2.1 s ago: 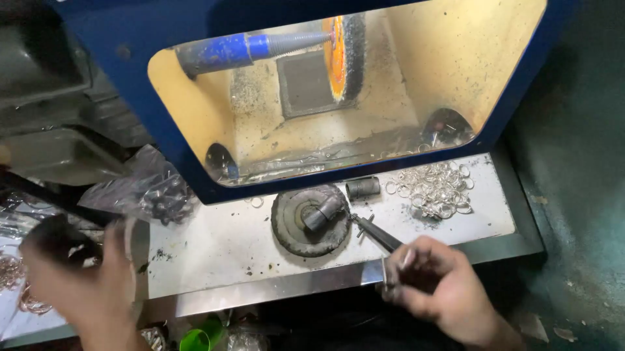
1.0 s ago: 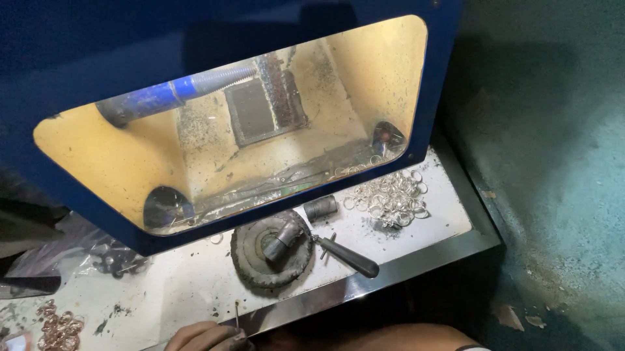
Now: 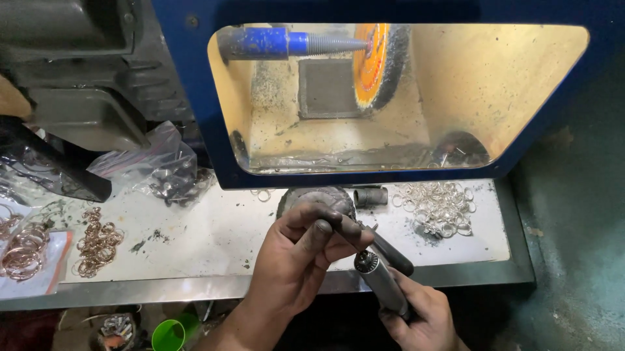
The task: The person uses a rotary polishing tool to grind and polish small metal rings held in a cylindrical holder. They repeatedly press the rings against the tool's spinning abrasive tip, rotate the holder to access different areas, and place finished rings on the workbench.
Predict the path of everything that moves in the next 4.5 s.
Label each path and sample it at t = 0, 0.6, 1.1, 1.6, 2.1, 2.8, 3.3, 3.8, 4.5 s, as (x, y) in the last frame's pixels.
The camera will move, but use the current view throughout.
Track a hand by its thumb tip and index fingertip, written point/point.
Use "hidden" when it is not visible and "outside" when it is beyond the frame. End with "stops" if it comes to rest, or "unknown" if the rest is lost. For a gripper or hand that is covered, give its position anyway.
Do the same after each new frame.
grey rotary tool handpiece: (383, 285) (381, 286) (341, 265) (343, 270) (345, 274) (350, 276) (350, 273) (359, 279) (336, 286)
small polishing wheel bit: hidden (372, 229) (322, 224) (329, 236) (340, 246) (349, 248) (349, 246) (367, 259) (297, 256)
black-handled chuck key: (394, 256) (394, 256) (394, 256) (410, 259) (397, 261) (399, 266) (399, 263) (395, 276) (496, 217)
left hand: (326, 226)/(334, 218) (353, 240)/(362, 232) (331, 258)/(361, 267) (326, 236)/(350, 272) (340, 250)/(354, 283) (349, 254)/(357, 290) (353, 248)/(353, 286) (373, 261)/(364, 287) (325, 279)/(344, 270)
right hand: (383, 311)/(386, 267) (380, 309)/(386, 264) (388, 291)/(407, 255) (428, 270)/(433, 246) (420, 277)/(423, 248) (417, 277)/(420, 249) (400, 283)/(407, 247) (385, 289)/(388, 262) (493, 230)/(509, 201)

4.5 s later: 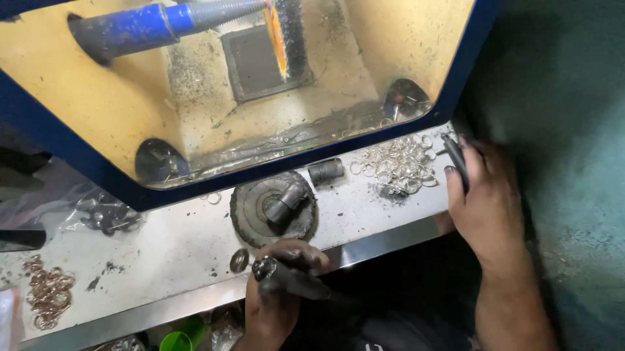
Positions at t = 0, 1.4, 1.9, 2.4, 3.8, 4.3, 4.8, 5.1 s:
grey rotary tool handpiece: (288, 280) (366, 259) (368, 246) (457, 223) (443, 190) (425, 161) (432, 139) (433, 161)
small polishing wheel bit: (239, 260) (342, 234) (336, 224) (457, 191) (428, 156) hidden hidden hidden
dark cylindrical finger guard: (286, 206) (321, 267) (305, 253) (346, 168) (248, 235) (264, 238) (261, 234) (255, 230)
dark cylindrical finger guard: (326, 171) (326, 171) (326, 171) hidden (264, 269) (278, 267) stops
left hand: (273, 277)/(296, 260) (305, 275)/(304, 261) (329, 282)/(322, 232) (318, 175)/(315, 181) (280, 259)/(268, 221) (292, 257)/(284, 224) (285, 250)/(278, 216) (288, 256)/(267, 207)
right hand: (454, 174)/(465, 141) (337, 282)/(336, 253) (347, 261)/(345, 232) (428, 220)/(434, 217) (422, 190)/(440, 175) (411, 163)/(427, 149) (408, 157)/(416, 133) (405, 183)/(410, 165)

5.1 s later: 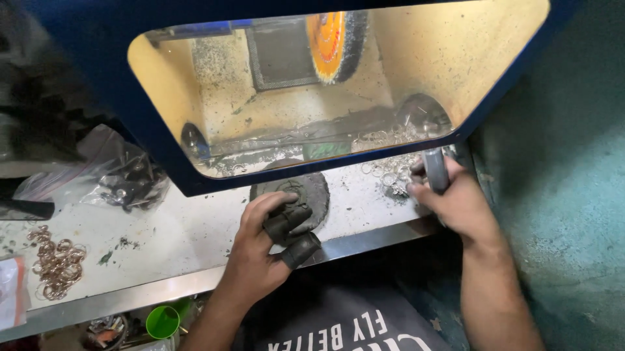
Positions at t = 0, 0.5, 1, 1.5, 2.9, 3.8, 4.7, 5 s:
grey rotary tool handpiece: (436, 170) (326, 190) (354, 188) (340, 197) (374, 188) (369, 176) (356, 216) (356, 216)
small polishing wheel bit: hidden hidden hidden hidden hidden (340, 148) (326, 220) (327, 219)
dark cylindrical finger guard: (287, 220) (288, 212) (294, 222) (303, 231) (307, 212) (318, 179) (314, 212) (314, 212)
dark cylindrical finger guard: (300, 251) (304, 249) (304, 244) (314, 261) (315, 236) (326, 205) (319, 233) (320, 233)
small silver ring: hidden (310, 215) (334, 199) (322, 215) (318, 221) (326, 190) (324, 221) (325, 222)
left hand: (311, 245)/(297, 200) (319, 246)/(301, 208) (303, 239)/(303, 221) (310, 259)/(313, 215) (309, 232)/(309, 219) (340, 202)/(327, 181) (321, 228)/(313, 217) (309, 225)/(312, 218)
right hand: (410, 187)/(415, 171) (318, 214)/(319, 195) (333, 203)/(340, 186) (326, 216)/(333, 200) (368, 194)/(380, 172) (360, 187)/(370, 164) (342, 220)/(351, 205) (341, 219)/(350, 205)

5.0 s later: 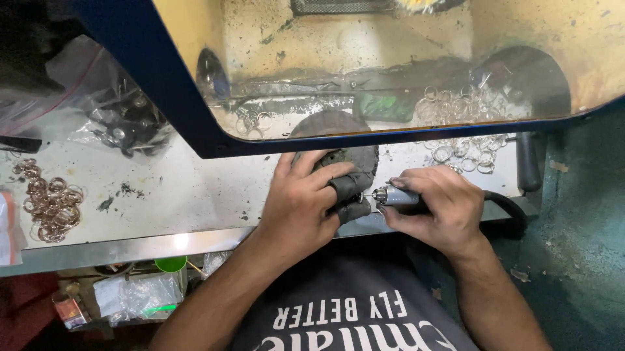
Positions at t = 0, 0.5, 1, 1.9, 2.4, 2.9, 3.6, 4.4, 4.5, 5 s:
left hand: (341, 198)/(346, 191) (339, 199)/(346, 190) (332, 201)/(344, 194) (345, 206)/(344, 197) (348, 203)/(355, 188) (359, 208)/(353, 190) (362, 208)/(354, 188) (347, 205)/(354, 187) (340, 204)/(356, 186) (358, 203)/(352, 189)

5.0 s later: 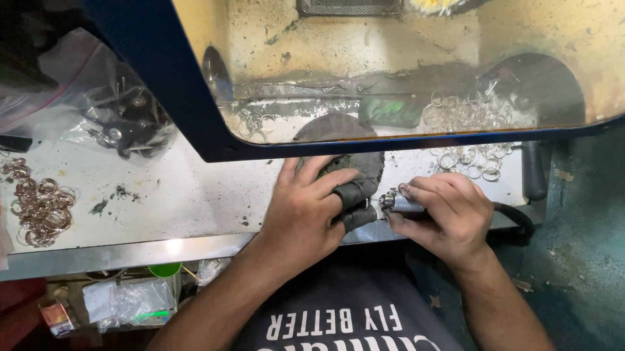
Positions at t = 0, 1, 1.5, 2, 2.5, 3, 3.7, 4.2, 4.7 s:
grey rotary tool handpiece: (405, 203) (403, 220) (402, 223) (399, 224) (399, 226) (458, 206) (407, 206) stops
small polishing wheel bit: (370, 201) (369, 201) (369, 202) (366, 204) (366, 204) (426, 182) (368, 204) stops
left hand: (364, 209)/(359, 195) (342, 213)/(335, 211) (363, 205)/(361, 192) (373, 211)/(370, 187) (366, 207)/(369, 189) (375, 218)/(375, 193) (374, 217)/(377, 191) (348, 214)/(373, 191) (363, 215)/(371, 190)
right hand: (386, 210)/(407, 190) (384, 218)/(406, 209) (382, 223)/(403, 211) (380, 225)/(400, 210) (381, 226)/(401, 214) (431, 205)/(466, 193) (393, 207)/(404, 193) stops

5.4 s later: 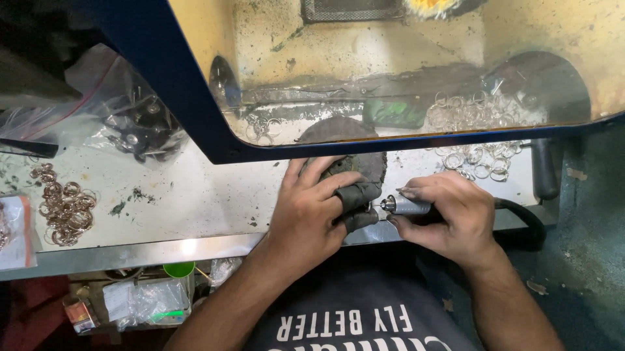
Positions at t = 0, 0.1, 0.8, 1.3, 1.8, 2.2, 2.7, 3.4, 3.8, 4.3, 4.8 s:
grey rotary tool handpiece: (410, 206) (410, 206) (410, 206) (433, 207) (451, 213) (528, 210) (500, 174) (523, 200) (518, 190) (443, 158) (418, 194)
small polishing wheel bit: (373, 205) (373, 205) (373, 205) (392, 196) (408, 196) (516, 182) (480, 145) (510, 173) (503, 160) (441, 166) (380, 173)
dark cylindrical finger guard: (357, 195) (357, 195) (358, 195) (347, 194) (295, 194) (245, 194) (319, 211) (321, 212) (320, 210) stops
dark cylindrical finger guard: (360, 219) (360, 219) (360, 219) (358, 225) (264, 165) (276, 218) (332, 232) stops
small silver ring: hidden hidden hidden hidden hidden hidden hidden hidden hidden (427, 146) (384, 197)
left hand: (373, 216)/(373, 190) (374, 217)/(373, 191) (366, 214)/(373, 191) (361, 226)/(358, 205) (260, 166)/(244, 143) (292, 205)/(272, 182) (346, 223)/(345, 199) (343, 223)/(344, 196) stops
right hand: (390, 212)/(412, 192) (391, 210)/(413, 193) (392, 210)/(411, 192) (414, 206)/(438, 193) (430, 210)/(459, 201) (498, 200)/(536, 182) (477, 173)/(498, 155) (499, 186)/(516, 173) (493, 181)/(514, 164) (438, 169)/(452, 167) (397, 204)/(396, 178)

